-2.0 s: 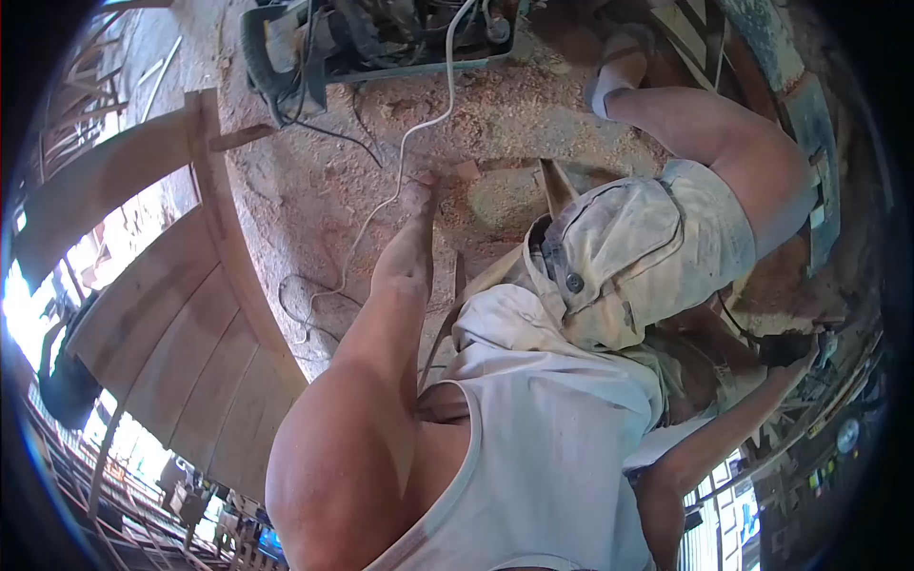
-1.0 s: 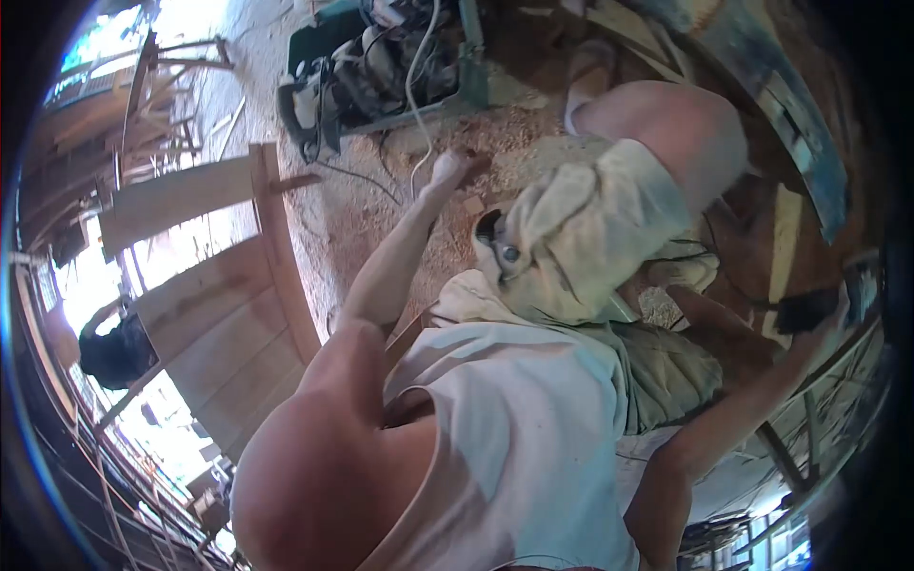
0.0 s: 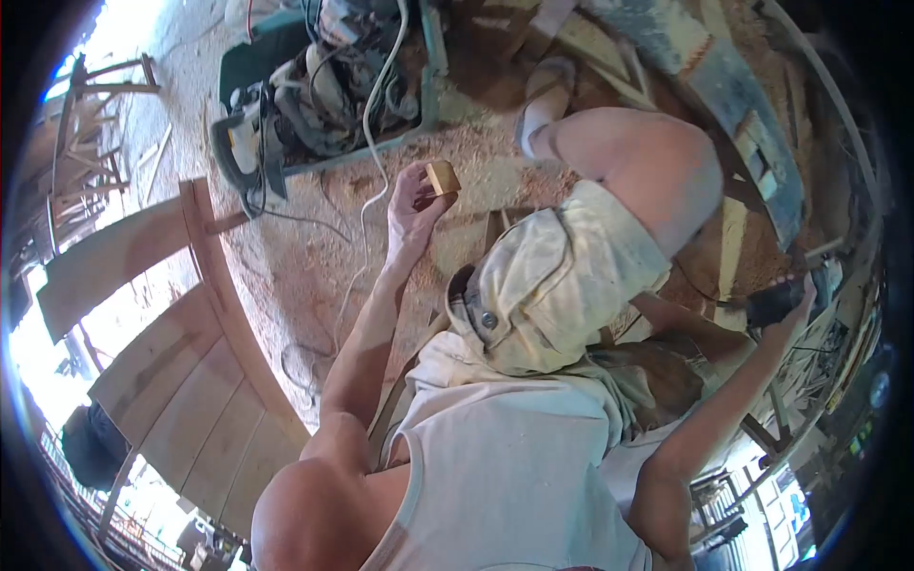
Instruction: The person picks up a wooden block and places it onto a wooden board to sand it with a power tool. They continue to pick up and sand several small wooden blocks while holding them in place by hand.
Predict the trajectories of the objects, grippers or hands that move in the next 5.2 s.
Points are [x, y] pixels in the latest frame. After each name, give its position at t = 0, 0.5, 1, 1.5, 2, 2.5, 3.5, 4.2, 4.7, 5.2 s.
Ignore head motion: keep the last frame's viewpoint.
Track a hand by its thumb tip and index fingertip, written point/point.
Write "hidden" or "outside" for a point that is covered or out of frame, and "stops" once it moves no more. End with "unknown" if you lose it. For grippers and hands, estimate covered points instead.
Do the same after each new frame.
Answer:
angle grinder: [788, 295] [804, 305] [804, 312] [775, 249] [769, 228] [770, 218] [770, 220] [775, 219] [771, 218] [762, 216]
small wooden block: [443, 177] [779, 148] [765, 165] [756, 166] stops
left hand: [452, 198]/[434, 165] [775, 162]/[770, 119] [754, 177]/[771, 167] [755, 156]/[765, 149] [755, 144]/[759, 121] stops
right hand: [807, 278]/[798, 275] [804, 300]/[794, 296] [796, 310]/[787, 306] [759, 267]/[767, 270] [752, 250]/[762, 253] [751, 238]/[764, 246] [750, 242]/[765, 248] [754, 236]/[767, 247] [750, 239]/[765, 246] [746, 238]/[762, 246]

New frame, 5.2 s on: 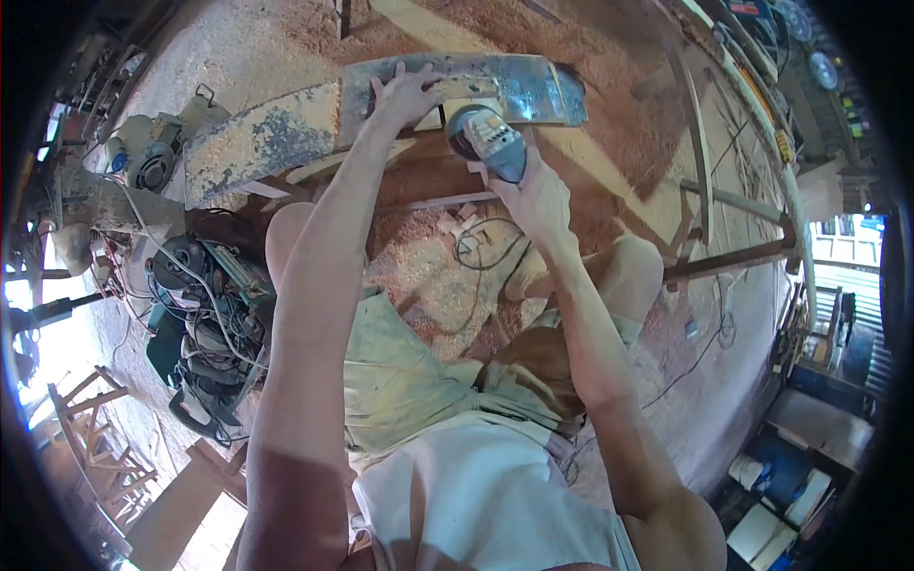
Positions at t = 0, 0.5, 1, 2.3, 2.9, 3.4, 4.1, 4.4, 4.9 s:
angle grinder: [493, 144] [497, 137] [505, 136] [488, 143] [512, 138] [504, 137] [612, 130] [624, 130] [605, 131]
left hand: [446, 99]/[441, 76] [445, 99]/[442, 78] [445, 99]/[443, 77] [446, 99]/[441, 77] [446, 98]/[443, 78] [446, 98]/[443, 77] [465, 123]/[465, 85] [464, 120]/[477, 104] [444, 142]/[458, 126]
right hand: [495, 178]/[526, 159] [496, 176]/[525, 154] [499, 175]/[529, 156] [493, 183]/[521, 156] [505, 179]/[534, 158] [499, 177]/[526, 158] [590, 155]/[603, 150] [606, 156]/[614, 152] [588, 158]/[600, 155]

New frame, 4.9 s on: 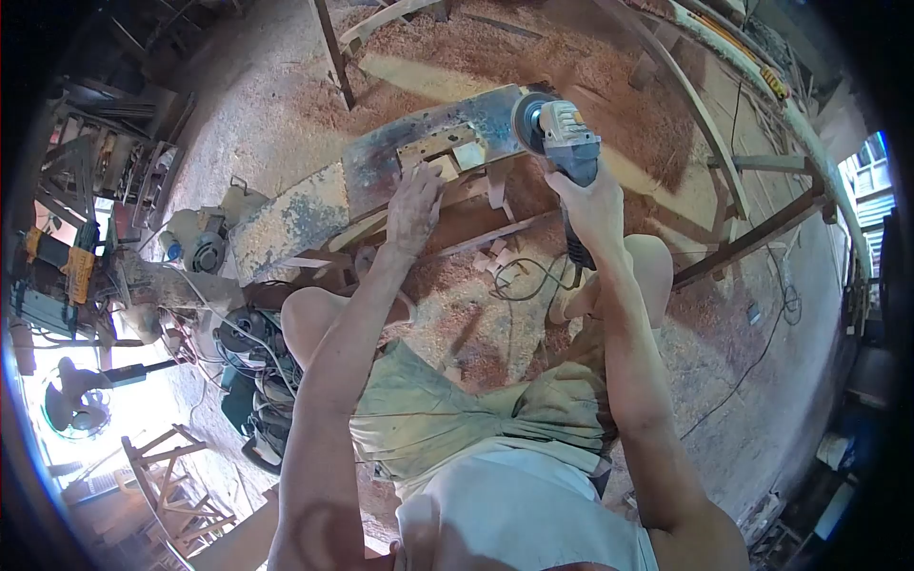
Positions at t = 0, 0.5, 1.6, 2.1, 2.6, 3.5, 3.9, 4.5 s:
angle grinder: [566, 141] [521, 174] [482, 180] [485, 171] [475, 179] [486, 175] [483, 172] [471, 181]
left hand: [436, 194]/[441, 178] [444, 176]/[443, 160] [431, 151]/[425, 133] stops
right hand: [554, 175]/[573, 166] [519, 207]/[544, 192] [489, 212]/[515, 188] [492, 209]/[515, 186] [484, 211]/[506, 187] [492, 210]/[515, 188] [487, 208]/[511, 182] [482, 214]/[505, 187]

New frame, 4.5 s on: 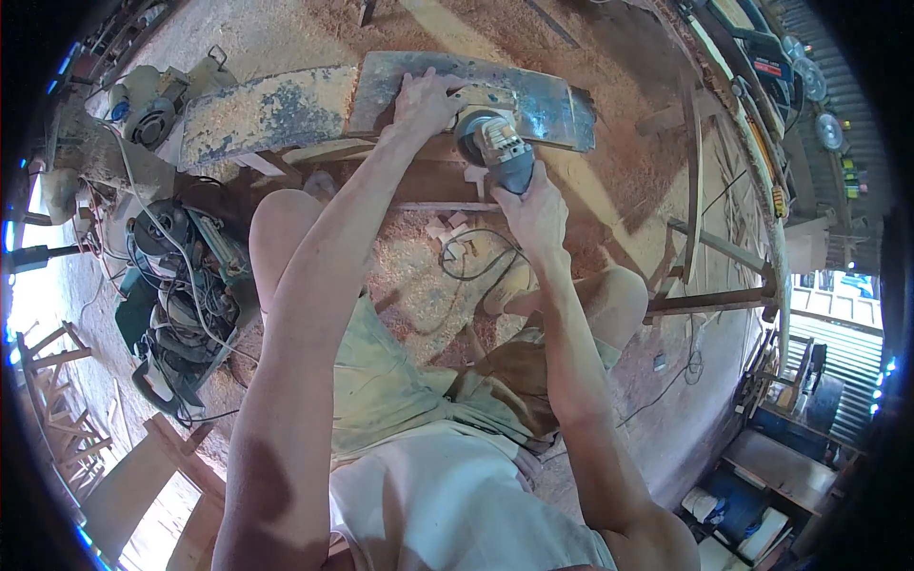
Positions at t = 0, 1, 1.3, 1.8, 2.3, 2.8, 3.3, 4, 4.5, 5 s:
angle grinder: [501, 151] [501, 149] [597, 145] [611, 156] [587, 161] [545, 162] [515, 157] stops
left hand: [464, 102]/[461, 82] [463, 103]/[463, 80] [489, 123]/[489, 94] [491, 134]/[502, 113] [475, 137]/[472, 135] [468, 114]/[467, 91] [461, 105]/[458, 77] stops
right hand: [500, 188]/[530, 172] [501, 184]/[530, 172] [577, 174]/[598, 173] [599, 182]/[604, 181] [566, 181]/[573, 178] [532, 193]/[557, 189] [506, 192]/[536, 183] stops

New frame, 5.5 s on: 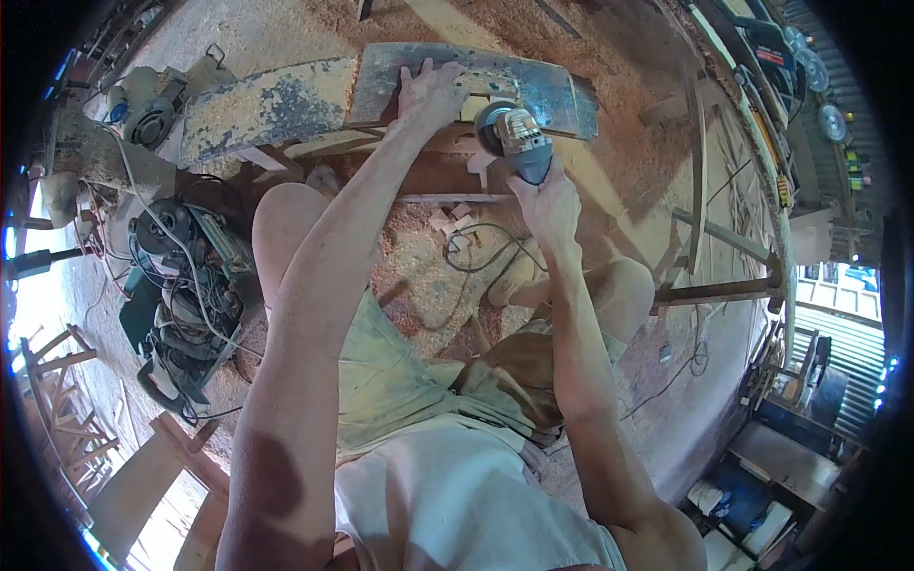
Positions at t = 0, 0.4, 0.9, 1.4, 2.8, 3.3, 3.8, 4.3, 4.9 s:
angle grinder: [520, 141] [531, 139] [523, 142] [513, 140] [564, 135] [615, 146] [600, 148] [554, 149] [518, 147]
left hand: [465, 93]/[458, 67] [466, 93]/[458, 67] [466, 94]/[457, 68] [465, 93]/[457, 67] [462, 94]/[456, 67] [482, 119]/[495, 101] [465, 131]/[484, 107] [471, 111]/[476, 90] [465, 95]/[459, 69]
right hand: [512, 180]/[540, 162] [520, 176]/[550, 160] [513, 182]/[541, 169] [509, 179]/[537, 165] [545, 166]/[569, 162] [597, 172]/[606, 173] [583, 176]/[595, 174] [542, 182]/[566, 176] [510, 184]/[538, 172]

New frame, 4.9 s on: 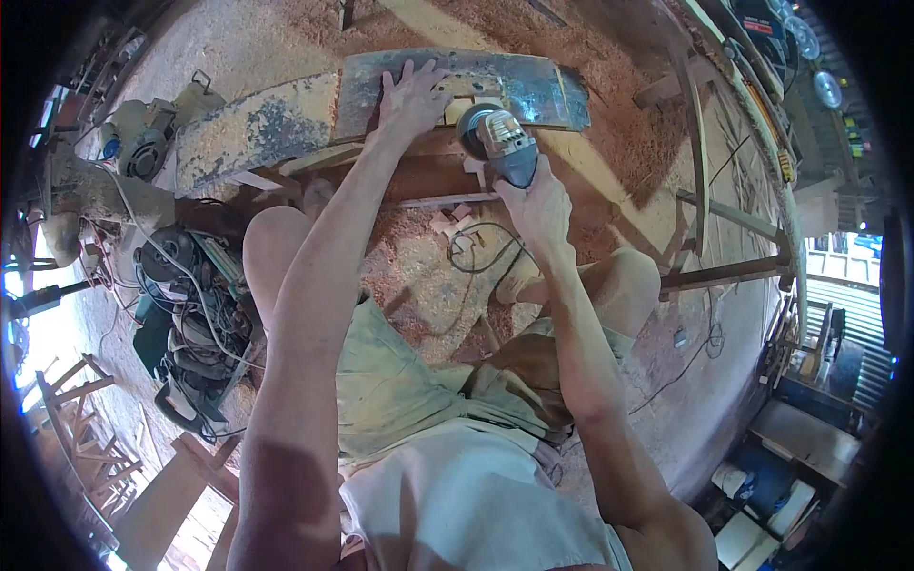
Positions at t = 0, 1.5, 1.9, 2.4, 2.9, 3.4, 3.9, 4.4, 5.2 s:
angle grinder: [506, 146] [484, 148] [490, 145] [506, 140] [501, 136] [521, 137] [578, 140] [547, 151] [502, 141]
left hand: [450, 97]/[441, 71] [451, 99]/[441, 71] [450, 100]/[441, 71] [450, 100]/[442, 72] [447, 100]/[441, 73] [447, 98]/[444, 74] [391, 71]/[399, 61] [446, 102]/[436, 79] [447, 101]/[437, 72]
right hand: [500, 184]/[529, 169] [491, 186]/[519, 164] [493, 187]/[521, 166] [503, 180]/[530, 164] [496, 174]/[527, 160] [510, 173]/[541, 161] [558, 168]/[586, 158] [542, 185]/[566, 176] [500, 181]/[532, 158]

